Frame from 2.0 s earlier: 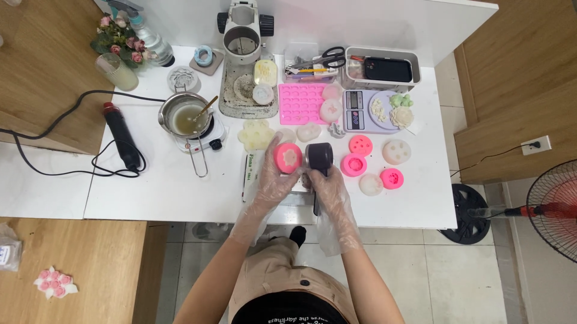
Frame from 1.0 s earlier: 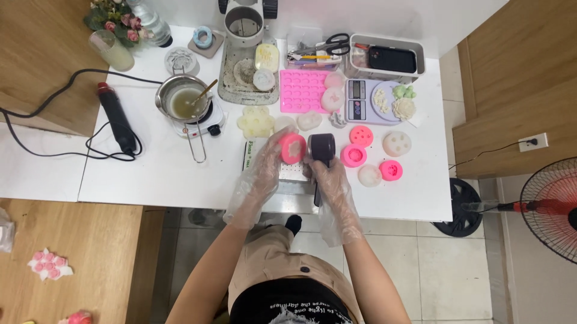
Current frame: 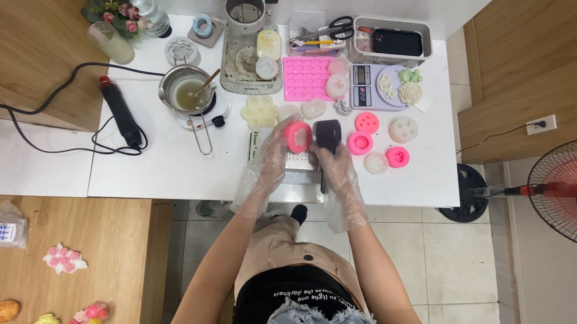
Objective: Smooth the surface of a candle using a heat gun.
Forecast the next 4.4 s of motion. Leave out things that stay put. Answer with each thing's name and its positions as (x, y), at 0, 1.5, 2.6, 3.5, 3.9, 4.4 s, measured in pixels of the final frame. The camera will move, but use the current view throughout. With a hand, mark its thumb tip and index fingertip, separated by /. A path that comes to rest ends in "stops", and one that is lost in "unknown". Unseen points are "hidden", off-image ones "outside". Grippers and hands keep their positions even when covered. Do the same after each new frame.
left hand: (286, 137)/(293, 117) (283, 130)/(290, 119) (278, 133)/(288, 123) stops

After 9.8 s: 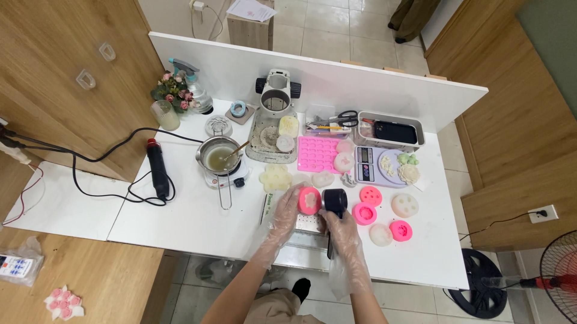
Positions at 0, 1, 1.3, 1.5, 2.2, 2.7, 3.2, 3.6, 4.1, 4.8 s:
dark handheld blower fan: (334, 210) (347, 203) (330, 207) (332, 207) (325, 210) (329, 206) (329, 208) (328, 204) (331, 202) (334, 203)
right hand: (325, 211)/(324, 213) (338, 213)/(335, 213) (319, 213)/(320, 216) (322, 211)/(320, 215) (318, 214)/(319, 217) (320, 212)/(317, 220) (323, 210)/(315, 217) stops

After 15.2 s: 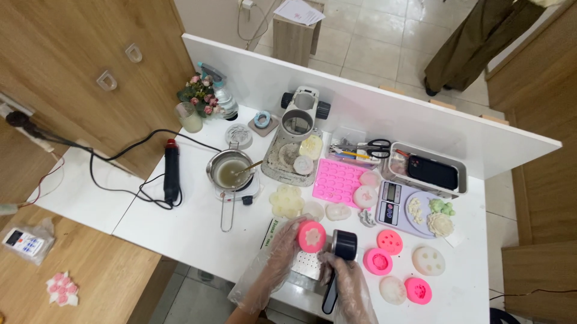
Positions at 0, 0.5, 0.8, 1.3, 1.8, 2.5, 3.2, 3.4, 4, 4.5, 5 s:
dark handheld blower fan: (342, 254) (338, 257) (342, 256) (342, 258) (339, 258) (328, 257) (339, 252) stops

